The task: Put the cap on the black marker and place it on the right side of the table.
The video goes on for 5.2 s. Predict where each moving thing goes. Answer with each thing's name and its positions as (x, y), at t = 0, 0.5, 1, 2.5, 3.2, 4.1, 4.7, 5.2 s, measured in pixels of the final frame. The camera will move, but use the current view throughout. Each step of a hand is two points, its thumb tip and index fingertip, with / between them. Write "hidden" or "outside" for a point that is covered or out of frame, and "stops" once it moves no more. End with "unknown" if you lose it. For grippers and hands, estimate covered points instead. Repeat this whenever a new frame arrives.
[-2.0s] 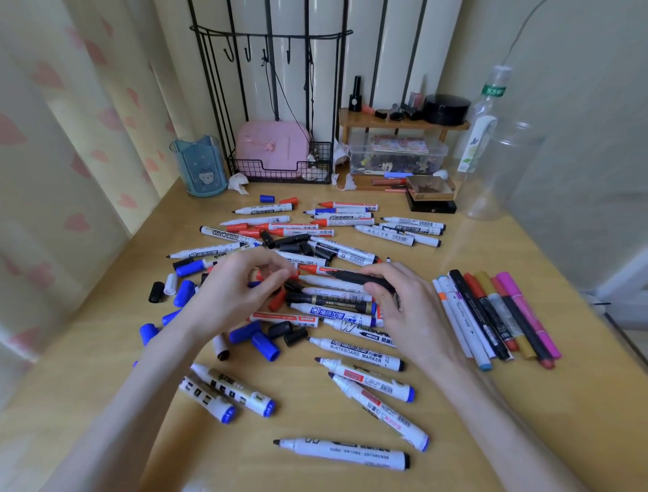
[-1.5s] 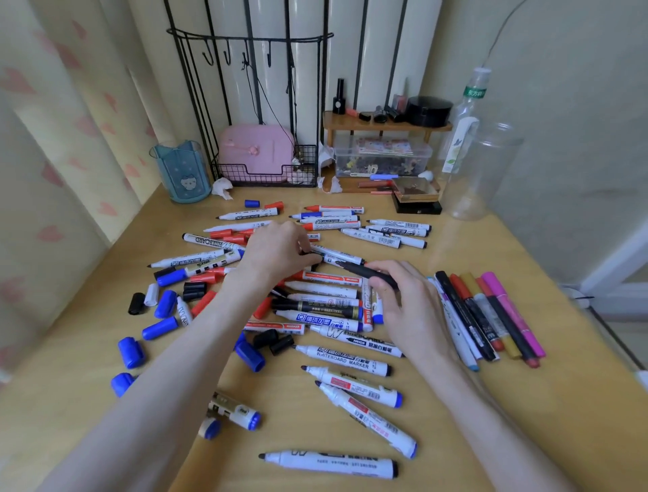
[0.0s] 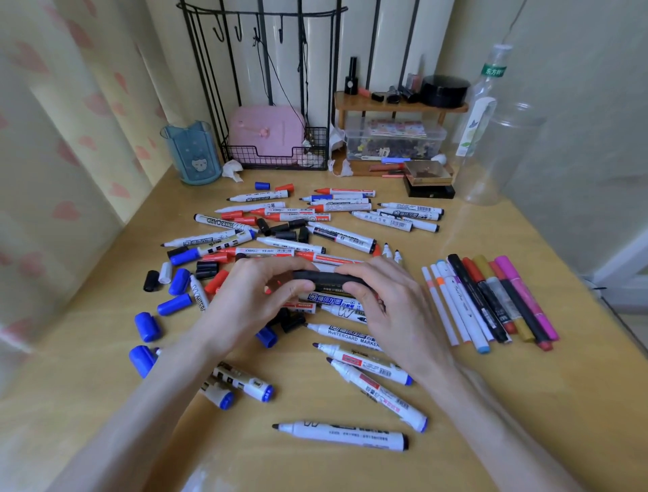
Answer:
black marker: (342, 280) (339, 283) (367, 267) (342, 290) (355, 263) (371, 262) (359, 233) (367, 229)
black marker cap: (294, 323) (294, 323) (294, 323) (305, 286) (294, 311) (296, 323) stops
black marker cap: (305, 276) (307, 279) (280, 285) hidden hidden hidden hidden hidden
left hand: (312, 283)/(318, 267) (315, 282)/(321, 269) (286, 297)/(294, 282) (312, 294)/(311, 277) (299, 318)/(303, 305) (245, 259)/(249, 250) (277, 225)/(279, 220) (282, 221)/(283, 219)
right hand: (354, 282)/(343, 268) (359, 287)/(345, 267) (378, 273)/(369, 261) (354, 290)/(342, 277) (367, 269)/(354, 266) (367, 265)/(362, 255) (357, 236)/(355, 224) (366, 231)/(363, 222)

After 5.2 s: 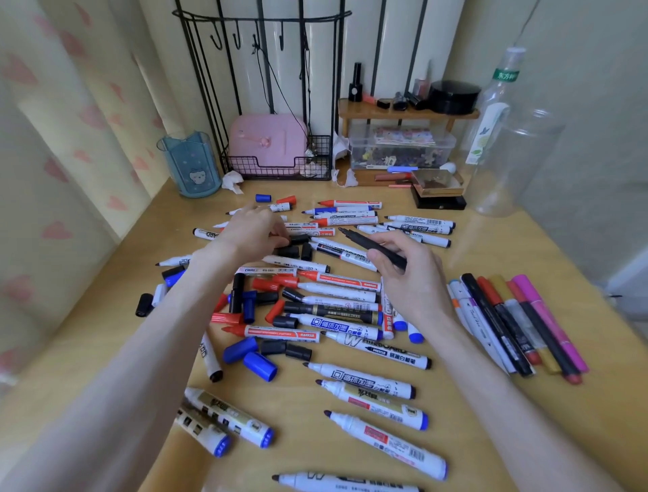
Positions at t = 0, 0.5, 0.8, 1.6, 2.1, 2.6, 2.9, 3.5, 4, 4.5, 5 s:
black marker: (375, 248) (373, 251) (375, 255) (351, 299) (340, 310) (336, 299) (351, 289) (361, 266) (371, 261) (368, 277) (348, 292)
black marker cap: (299, 239) (299, 239) (297, 241) (308, 297) (305, 307) (303, 297) (298, 284) (299, 241) hidden hidden hidden
black marker cap: hidden hidden hidden hidden hidden hidden hidden hidden hidden (316, 275) (311, 293)
left hand: (284, 236)/(285, 234) (284, 247)/(288, 242) (287, 240)/(286, 238) (307, 302)/(318, 291) (306, 306)/(317, 292) (299, 299)/(312, 290) (287, 284)/(299, 284) (288, 246)/(293, 238) (312, 249)/(301, 248) (316, 283)/(318, 273) (313, 304)/(317, 283)
right hand: (374, 251)/(370, 240) (372, 253)/(369, 241) (373, 258)/(369, 244) (359, 306)/(348, 287) (358, 313)/(347, 292) (357, 309)/(344, 285) (383, 299)/(362, 274) (373, 275)/(368, 255) (381, 268)/(375, 250) (381, 282)/(370, 262) (365, 296)/(355, 277)

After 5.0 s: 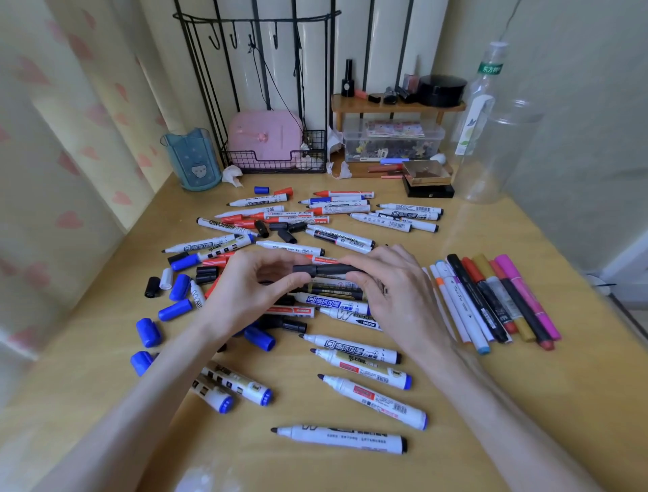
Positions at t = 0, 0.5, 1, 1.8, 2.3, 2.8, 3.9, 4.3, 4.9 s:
black marker: (339, 270) (327, 277) (354, 260) (360, 257) (353, 251) (339, 265) (353, 254) (356, 257) (359, 254)
black marker cap: (305, 270) (299, 276) (275, 281) hidden hidden hidden hidden hidden hidden
black marker cap: (277, 226) (277, 226) (277, 226) (276, 222) (302, 243) (309, 261) (271, 232) hidden hidden
black marker cap: (297, 226) (297, 226) (297, 226) (297, 226) (297, 226) (297, 226) (297, 226) (297, 226) (292, 211)
left hand: (306, 279)/(310, 261) (314, 283)/(318, 265) (296, 289)/(296, 276) (269, 224)/(269, 214) (297, 250)/(305, 241) (308, 269)/(313, 259) (274, 239)/(280, 227) (294, 221)/(292, 216) (293, 213)/(290, 209)
right hand: (354, 273)/(345, 255) (341, 281)/(332, 262) (366, 265)/(358, 252) (367, 262)/(361, 247) (364, 258)/(358, 240) (354, 269)/(345, 253) (367, 259)/(361, 250) (366, 262)/(362, 252) (371, 260)/(366, 252)

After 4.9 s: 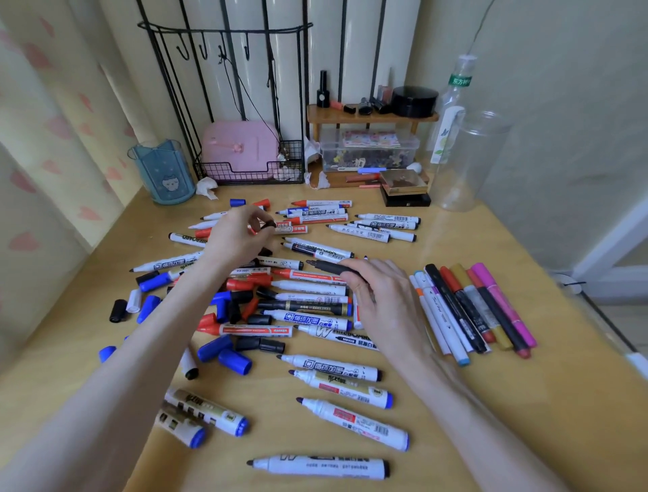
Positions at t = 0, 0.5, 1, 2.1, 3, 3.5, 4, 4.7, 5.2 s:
black marker: (337, 269) (326, 274) (322, 279) (319, 277) (331, 268) (336, 268) (323, 278) (311, 282) (310, 278)
black marker cap: (267, 226) (281, 273) (288, 276) (284, 268) (263, 250) stops
black marker cap: (232, 243) (232, 243) (232, 243) (232, 243) (233, 237) (244, 239) (273, 275) (281, 279) (281, 274)
left hand: (269, 227)/(267, 223) (280, 283)/(272, 275) (278, 283)/(275, 277) (280, 278)/(282, 262) (237, 238)/(250, 234) (236, 241)/(251, 232) (274, 283)/(280, 271) (286, 285)/(291, 273) (288, 282)/(293, 269)
right hand: (350, 274)/(345, 266) (342, 277)/(336, 264) (340, 281)/(332, 267) (340, 278)/(333, 264) (348, 275)/(343, 264) (349, 276)/(344, 263) (338, 280)/(330, 266) stops

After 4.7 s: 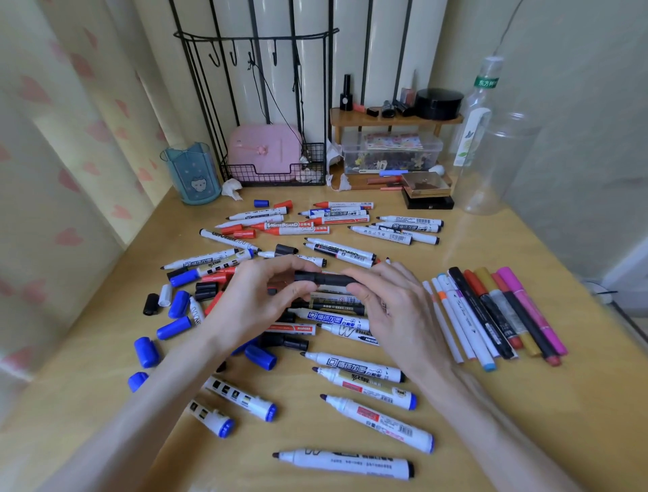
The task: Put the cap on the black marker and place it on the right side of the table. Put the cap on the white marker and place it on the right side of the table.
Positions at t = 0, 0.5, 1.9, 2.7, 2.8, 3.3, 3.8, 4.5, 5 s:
black marker: (339, 280) (337, 276) (467, 304) (481, 303) (476, 301) (461, 309) stops
white marker with black tip: (353, 366) (353, 366) (353, 366) (353, 366) (353, 366) (353, 366) (353, 366) (353, 366) (353, 349)
black marker cap: (307, 277) (307, 273) (444, 267) (456, 275) (453, 273) (447, 275) stops
left hand: (311, 284)/(316, 272) (313, 281)/(318, 268) (335, 287)/(348, 272) (311, 293)/(324, 279) (298, 294)/(311, 279) (239, 285)/(252, 276) (187, 268)/(198, 261) (217, 281)/(229, 274) (249, 304)/(251, 297)
right hand: (357, 284)/(349, 266) (359, 280)/(349, 264) (448, 294)/(459, 297) (449, 293)/(453, 281) (438, 294)/(442, 283) (349, 287)/(350, 275) (318, 266)/(316, 250) (362, 362)/(365, 362) (355, 358)/(360, 352)

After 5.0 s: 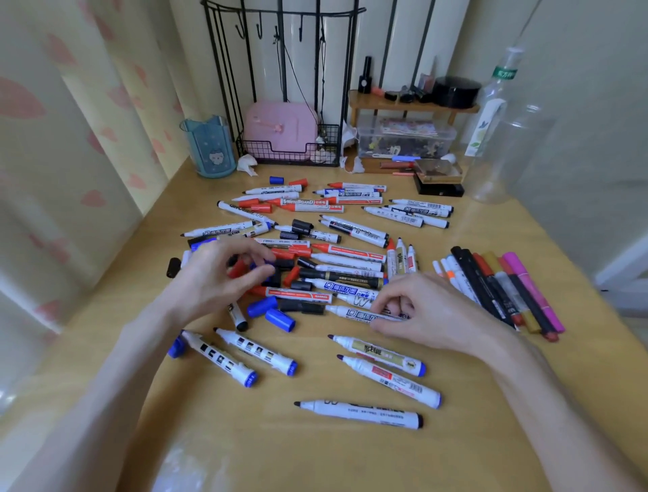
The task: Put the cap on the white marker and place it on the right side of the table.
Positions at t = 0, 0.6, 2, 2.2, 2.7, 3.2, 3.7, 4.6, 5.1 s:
white marker with black tip: (369, 317) (388, 288) (366, 284) (368, 279) (379, 267) (382, 267) (368, 280) (363, 279) (359, 278)
black marker cap: (313, 308) (313, 306) (326, 278) (326, 275) (309, 273) (315, 318) stops
dark grey marker cap: (290, 304) (290, 304) (290, 304) (290, 304) (290, 304) (290, 304) (295, 300) (320, 275) (322, 272)
left hand: (272, 270)/(274, 263) (318, 306)/(317, 299) (328, 283)/(331, 270) (325, 276)/(330, 267) (310, 278)/(317, 268) (298, 300)/(299, 288) (297, 302)/(298, 291) (320, 280)/(323, 265) (317, 272)/(326, 260)
right hand: (370, 324)/(375, 319) (394, 303)/(398, 295) (393, 288)/(373, 276) (391, 283)/(372, 272) (408, 272)/(387, 255) (400, 271)/(389, 258) (387, 282)/(375, 273) (381, 282)/(368, 272) (386, 287)/(370, 267)

